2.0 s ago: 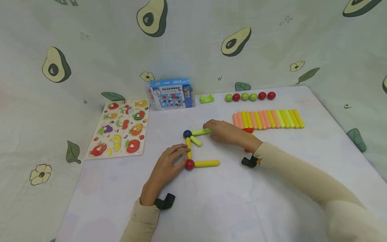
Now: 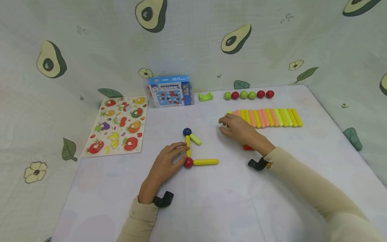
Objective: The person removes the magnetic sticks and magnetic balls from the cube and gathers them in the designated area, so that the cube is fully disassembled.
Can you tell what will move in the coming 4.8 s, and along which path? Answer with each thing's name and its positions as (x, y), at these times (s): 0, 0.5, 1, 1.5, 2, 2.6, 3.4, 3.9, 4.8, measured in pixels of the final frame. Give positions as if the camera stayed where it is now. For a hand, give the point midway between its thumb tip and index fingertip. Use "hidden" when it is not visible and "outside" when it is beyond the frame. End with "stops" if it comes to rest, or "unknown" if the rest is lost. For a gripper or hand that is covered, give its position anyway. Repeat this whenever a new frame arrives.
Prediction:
short light green magnetic stick: (195, 139) (195, 139) (198, 141) (217, 149) (238, 155) (249, 152) stops
long yellow magnetic stick: (206, 162) (206, 162) (206, 162) (206, 162) (206, 162) (206, 162) (206, 163) (207, 162) (222, 134)
right hand: (221, 127) (195, 140) (198, 143) (218, 152) (240, 159) (253, 156) (214, 167) (209, 167) (223, 136)

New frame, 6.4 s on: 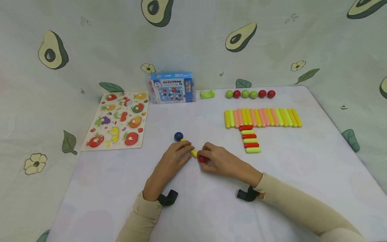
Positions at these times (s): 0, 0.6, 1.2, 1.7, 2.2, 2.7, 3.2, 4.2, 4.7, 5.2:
red magnetic ball: (202, 158) (213, 146) (226, 109) (225, 91) (222, 93) (219, 94) stops
long yellow magnetic stick: (190, 149) (190, 149) (190, 149) (190, 148) (189, 149) (189, 149) (191, 148) (213, 131) (221, 118) (224, 120)
dark blue magnetic ball: (178, 136) (180, 137) (180, 136) (180, 136) (179, 136) (180, 136) (178, 143) (182, 144) stops
left hand: (193, 153) (193, 154) (193, 154) (193, 154) (193, 154) (192, 152) (181, 143) (184, 145) stops
right hand: (200, 162) (211, 149) (227, 111) (226, 91) (222, 92) (209, 110) (194, 149) (215, 133) (222, 122) (211, 134)

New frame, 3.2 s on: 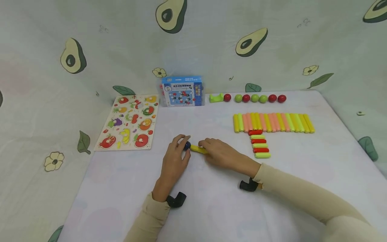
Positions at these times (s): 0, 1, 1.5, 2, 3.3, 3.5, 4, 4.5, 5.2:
long yellow magnetic stick: (200, 150) (222, 134) (230, 121) (233, 123) stops
dark blue magnetic ball: (187, 145) (191, 147) (191, 147) (193, 145) (233, 132) (244, 124) (264, 115) (273, 111) (283, 107)
left hand: (191, 145) (193, 148) (193, 147) (195, 147) (204, 153) stops
right hand: (203, 152) (224, 137) (231, 125) (220, 137) (234, 134) (246, 126) (266, 115) (275, 111) (287, 107)

